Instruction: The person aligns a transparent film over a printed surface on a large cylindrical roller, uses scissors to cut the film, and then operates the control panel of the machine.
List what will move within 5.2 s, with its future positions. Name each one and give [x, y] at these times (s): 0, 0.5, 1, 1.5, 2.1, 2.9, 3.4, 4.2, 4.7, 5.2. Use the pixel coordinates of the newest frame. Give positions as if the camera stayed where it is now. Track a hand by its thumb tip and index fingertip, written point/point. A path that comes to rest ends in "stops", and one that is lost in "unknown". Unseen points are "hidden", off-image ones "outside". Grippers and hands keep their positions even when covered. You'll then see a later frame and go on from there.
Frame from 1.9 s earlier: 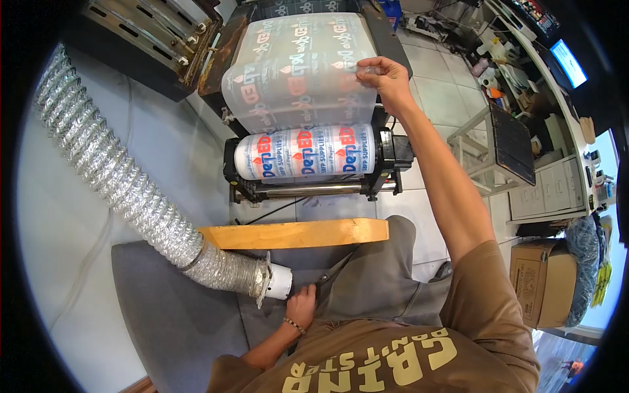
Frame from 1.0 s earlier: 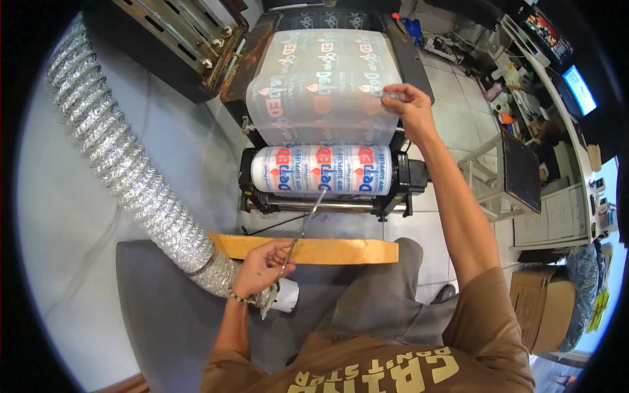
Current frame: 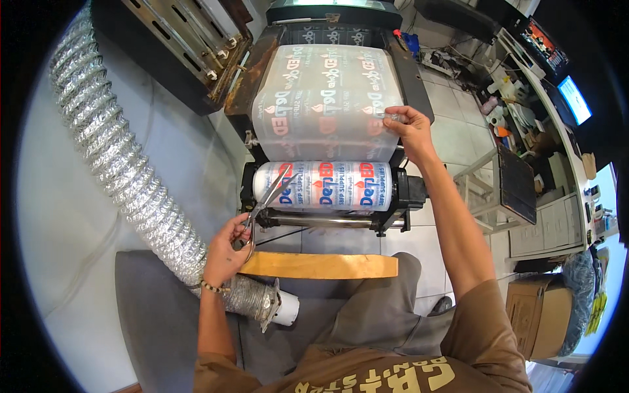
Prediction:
metal scissors: [258, 208] [294, 242] [329, 293] [334, 311] [324, 307] [321, 312] stops
left hand: [252, 241]/[246, 214] [283, 269]/[284, 246] [312, 314]/[315, 299] [319, 330]/[320, 321] [320, 330]/[314, 319] [295, 195]/[285, 184] [267, 149]/[266, 151] [260, 144]/[261, 148] [253, 136]/[253, 140] [254, 134]/[254, 138]
right hand: [385, 120]/[386, 110] [383, 126]/[383, 117] [385, 126]/[384, 116] [382, 119]/[387, 107] [382, 122]/[393, 109] [397, 133]/[401, 128] [397, 132]/[402, 129] [344, 203]/[347, 168] [345, 196]/[348, 174] [342, 203]/[346, 171]

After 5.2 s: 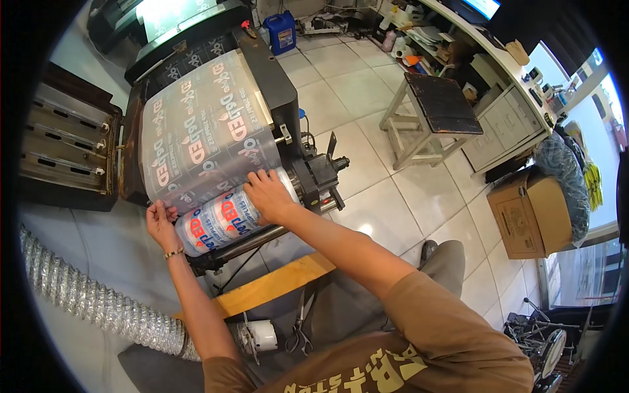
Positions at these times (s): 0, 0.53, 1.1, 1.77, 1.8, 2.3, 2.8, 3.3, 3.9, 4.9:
left hand: [158, 199]/[161, 202] [150, 190]/[154, 193] [155, 186]/[158, 190] [159, 191]/[163, 194] [159, 192]/[163, 195] [162, 198]/[164, 199] [172, 212]/[169, 211] [169, 212]/[169, 212] [169, 212]/[169, 213] [175, 213]/[178, 220]
right hand: [262, 217]/[250, 186] [263, 214]/[250, 186] [242, 214]/[250, 184] [273, 157]/[281, 149] [272, 155]/[280, 150] [272, 154]/[277, 157] [275, 158]/[279, 161] [275, 155]/[277, 157] [274, 148]/[274, 152] [273, 160]/[272, 162]

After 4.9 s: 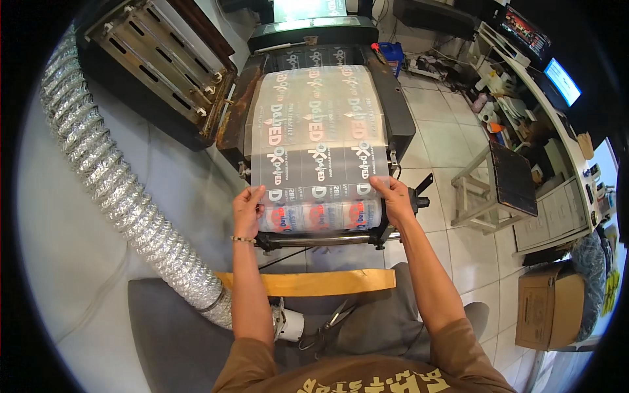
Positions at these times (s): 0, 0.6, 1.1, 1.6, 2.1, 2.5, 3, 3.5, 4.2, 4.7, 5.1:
roll of red and blue printed film: [318, 214] [318, 214] [318, 214] [318, 214] [318, 214] [318, 214] [315, 210] [320, 209] [338, 207] [334, 205] [320, 208]
left hand: [262, 184]/[261, 191] [259, 190]/[262, 192] [258, 191]/[260, 192] [253, 191]/[257, 190] [252, 169]/[248, 165] [250, 171]/[244, 171] [274, 201]/[257, 194] [269, 213]/[255, 203] [293, 229]/[286, 190] [303, 226]/[302, 191] [306, 226]/[301, 200]
right hand: [374, 177]/[370, 178] [374, 183]/[375, 176] [375, 181]/[376, 175] [373, 189]/[376, 173] [372, 174]/[378, 158] [375, 172]/[386, 163] [373, 174]/[384, 175] [369, 177]/[376, 175] [353, 217]/[366, 188] [353, 220]/[359, 192] [345, 215]/[347, 188]

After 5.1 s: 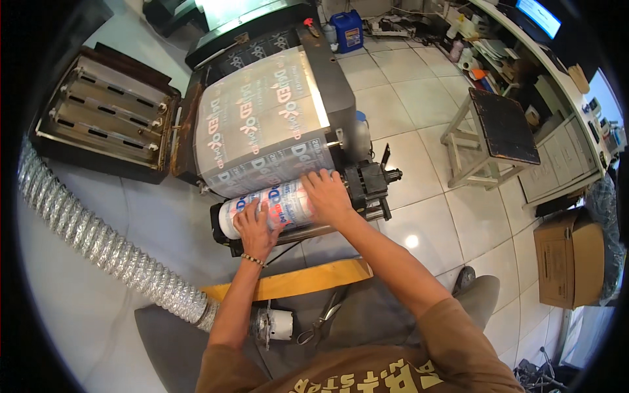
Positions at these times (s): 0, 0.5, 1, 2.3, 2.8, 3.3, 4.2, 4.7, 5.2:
left hand: [279, 225]/[265, 202] [281, 222]/[272, 191] [289, 228]/[273, 197] [206, 167]/[206, 166] [205, 163]/[204, 162] [204, 157]/[202, 156] [202, 160]/[200, 158] [200, 157]/[197, 155] [197, 157]/[195, 155]
right hand: [315, 206]/[308, 178] [322, 206]/[313, 182] [319, 209]/[309, 176] [319, 210]/[307, 180] [319, 211]/[306, 179] [319, 205]/[309, 182] [296, 202]/[308, 182] [297, 207]/[307, 184] [292, 200]/[308, 181]

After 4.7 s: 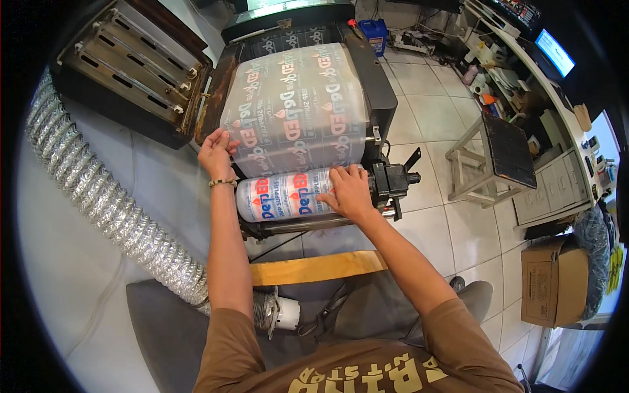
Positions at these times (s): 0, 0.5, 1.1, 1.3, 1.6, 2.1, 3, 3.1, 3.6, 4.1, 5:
left hand: [226, 130]/[223, 128] [223, 130]/[221, 127] [228, 136]/[225, 134] [228, 137]/[225, 134] [230, 138]/[226, 136] [232, 159]/[222, 156] [254, 190]/[249, 185] [254, 190]/[249, 185] [255, 190]/[250, 187] [252, 190]/[247, 187] [263, 210]/[239, 209]
right hand: [320, 195]/[333, 174] [317, 187]/[333, 172] [310, 187]/[325, 171] [311, 188]/[325, 171] [313, 186]/[326, 170] [316, 184]/[328, 170] [347, 198]/[349, 176] [350, 199]/[352, 178] [357, 222]/[362, 208] [346, 244]/[352, 240] [351, 213]/[374, 190]

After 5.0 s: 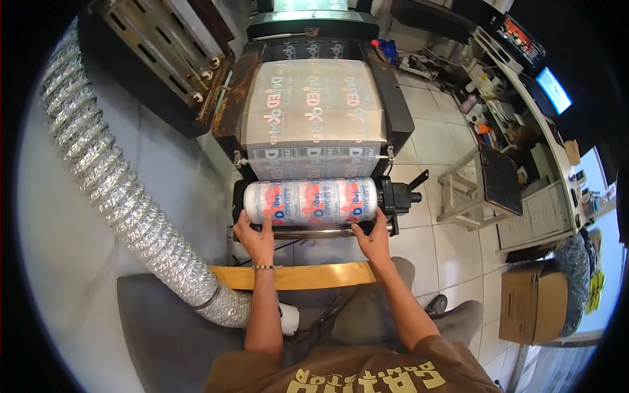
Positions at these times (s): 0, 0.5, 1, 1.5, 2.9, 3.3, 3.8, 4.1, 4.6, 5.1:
left hand: [269, 213]/[243, 209] [266, 213]/[251, 211] [265, 211]/[251, 211] [265, 213]/[244, 207] [264, 213]/[239, 206] [292, 216]/[273, 188] [311, 215]/[315, 178] [315, 216]/[318, 181] [313, 218]/[314, 190] [311, 216]/[313, 179]
right hand: [355, 224]/[378, 204] [355, 223]/[380, 201] [349, 226]/[379, 201] [345, 226]/[374, 200] [345, 227]/[372, 205] [342, 227]/[369, 204] [342, 227]/[370, 206] [342, 227]/[370, 207] [342, 201]/[337, 207] [336, 193]/[340, 197]

